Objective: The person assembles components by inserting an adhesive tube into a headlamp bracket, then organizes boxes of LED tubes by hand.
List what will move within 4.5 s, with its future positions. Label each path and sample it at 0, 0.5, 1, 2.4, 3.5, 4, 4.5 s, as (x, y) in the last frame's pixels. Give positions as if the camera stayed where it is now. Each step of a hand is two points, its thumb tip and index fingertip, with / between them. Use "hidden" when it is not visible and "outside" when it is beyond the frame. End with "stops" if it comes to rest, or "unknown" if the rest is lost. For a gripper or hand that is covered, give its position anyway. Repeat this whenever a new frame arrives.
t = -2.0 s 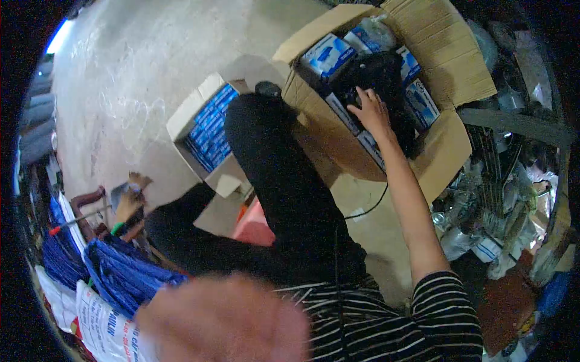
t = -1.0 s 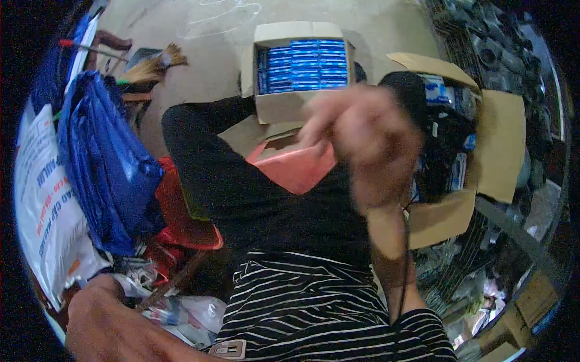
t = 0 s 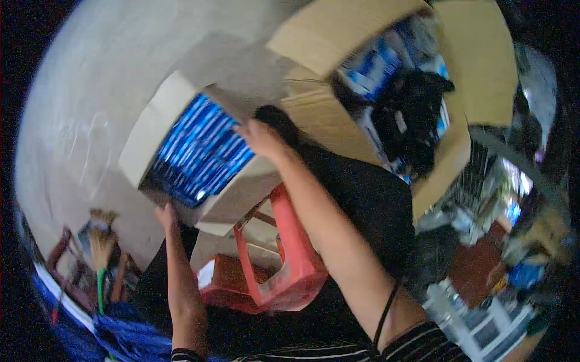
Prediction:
cardboard box of blue packs: (199, 152) (184, 152) (360, 279) (460, 235) (460, 242) (460, 246) (463, 249)
left hand: (169, 196)/(171, 198) (135, 207)/(131, 204) (211, 353)/(194, 342) (481, 185)/(482, 174) (471, 170)/(475, 158) (476, 158)/(479, 147) (473, 166)/(471, 151)
right hand: (234, 128)/(249, 131) (251, 129)/(258, 132) (426, 287)/(430, 280) (372, 327)/(368, 318) (447, 242)/(442, 235) (444, 258)/(438, 248) (454, 248)/(437, 246)

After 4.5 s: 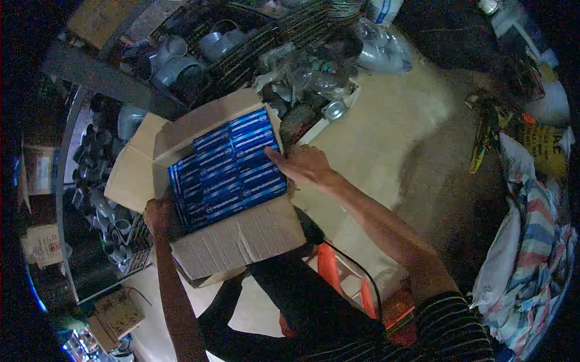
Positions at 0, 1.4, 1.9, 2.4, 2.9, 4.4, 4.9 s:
cardboard box of blue packs: (227, 179) (384, 187) (367, 160) (362, 144) (348, 157) stops
left hand: (167, 198)/(162, 205) (346, 195)/(342, 196) (330, 176)/(327, 183) (322, 167)/(316, 149) (234, 355)/(235, 346) (270, 347)/(269, 342) unknown
right hand: (269, 151)/(295, 165) (421, 165)/(424, 166) (399, 126)/(403, 128) (380, 130)/(379, 126) (277, 346)/(271, 327) (36, 182)/(29, 174) unknown

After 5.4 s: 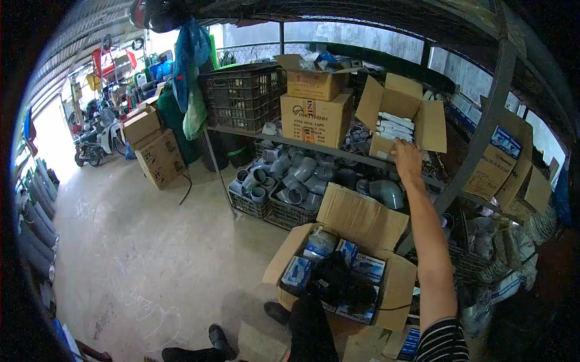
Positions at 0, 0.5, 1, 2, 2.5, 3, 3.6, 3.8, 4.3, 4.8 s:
small cardboard box of white tubes: (397, 122) (393, 137) (207, 314) (220, 339) (220, 339) (221, 339) (231, 327) (230, 326) (236, 319) (234, 316)
green plastic basket: hidden hidden hidden outside outside outside (192, 341) (207, 349) (203, 350) (213, 349)
left hand: outside/(249, 361) (238, 360)/(239, 356) outside outside outside unknown
right hand: (399, 158)/(399, 143) (419, 181)/(415, 174) (230, 325)/(227, 324) (215, 339)/(216, 335) (205, 346)/(205, 342) (236, 335)/(238, 319) (246, 319)/(249, 318) (241, 318)/(249, 309) (254, 314)/(260, 316) (235, 278)/(241, 278)

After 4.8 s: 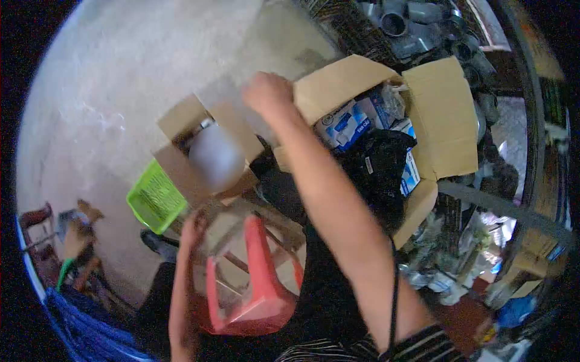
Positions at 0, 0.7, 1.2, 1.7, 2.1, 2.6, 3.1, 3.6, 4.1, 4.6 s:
black and grey cloth: hidden (386, 205) (146, 318) (127, 232) (125, 237) (125, 235) (128, 210) (105, 222) (111, 204) (91, 224)
white adhesive tube: hidden hidden hidden hidden hidden hidden (120, 163) (101, 218) (108, 211) (101, 219)
left hand: (203, 220)/(202, 212) (200, 288)/(197, 278) (174, 294)/(152, 276) (132, 250)/(134, 222) (120, 260)/(120, 235) (126, 248)/(121, 239) (132, 200)/(130, 195) (93, 211)/(100, 205) (105, 189)/(110, 189) (79, 214)/(84, 206)
right hand: (247, 91)/(257, 93) (400, 201)/(407, 198) (178, 343)/(182, 327) (231, 298)/(244, 294) (200, 240)/(207, 240) (209, 153)/(203, 142) (145, 191)/(144, 166) (118, 231)/(109, 214) (110, 221)/(114, 204) (111, 228)/(114, 216)

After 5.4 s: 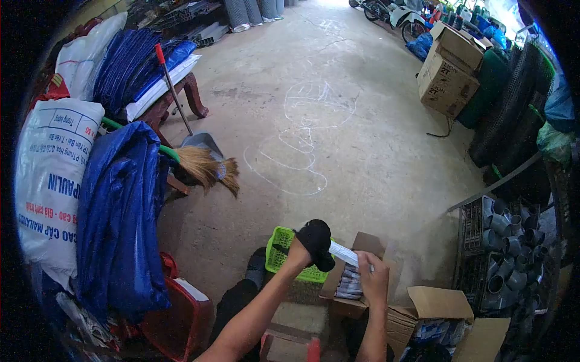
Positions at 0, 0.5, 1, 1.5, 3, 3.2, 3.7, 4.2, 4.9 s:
black and grey cloth: (315, 243) (325, 233) (316, 235) (328, 241) (326, 240) (320, 244) (323, 245) (323, 241) (311, 234)
white adhesive tube: (343, 253) (333, 253) (327, 256) (365, 246) (327, 222) (315, 220) (314, 221) (309, 222) (330, 256)
left hand: (329, 238)/(324, 236) (329, 220)/(343, 221) (318, 220)/(329, 227) (342, 251)/(344, 248) (337, 238)/(336, 244) (326, 232)/(329, 237) (328, 232)/(329, 231) (324, 229)/(329, 228) (310, 221)/(317, 223)
right hand: (360, 256)/(359, 252) (328, 258)/(336, 248) (345, 251)/(335, 254) (383, 243)/(377, 242) (341, 253)/(345, 261) (339, 254)/(342, 261) (335, 259)/(333, 269) (352, 253)/(346, 257) (338, 259)/(334, 271)

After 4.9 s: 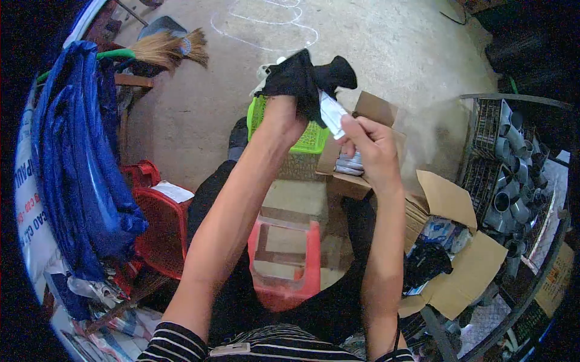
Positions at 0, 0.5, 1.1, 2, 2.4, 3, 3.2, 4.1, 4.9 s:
black and grey cloth: (299, 81) (326, 102) (323, 100) (325, 93) (315, 87) (319, 87) (334, 93) (332, 102) (316, 98)
white adhesive tube: (332, 115) (379, 110) (386, 112) (384, 111) (320, 114) (340, 127) (337, 137) (346, 129) (347, 114)
left hand: (297, 61)/(309, 64) (333, 115)/(336, 100) (340, 111)/(340, 104) (341, 107)/(345, 84) (280, 58)/(318, 65) (339, 97)/(332, 85) (330, 80)/(345, 87) (354, 108)/(356, 100) (328, 109)/(336, 89)
right hand: (346, 120)/(340, 140) (402, 105)/(390, 111) (413, 109)/(399, 113) (407, 115)/(400, 111) (338, 120)/(328, 128) (328, 140)/(340, 146) (323, 147)/(328, 160) (328, 135)/(326, 136) (342, 126)/(348, 134)

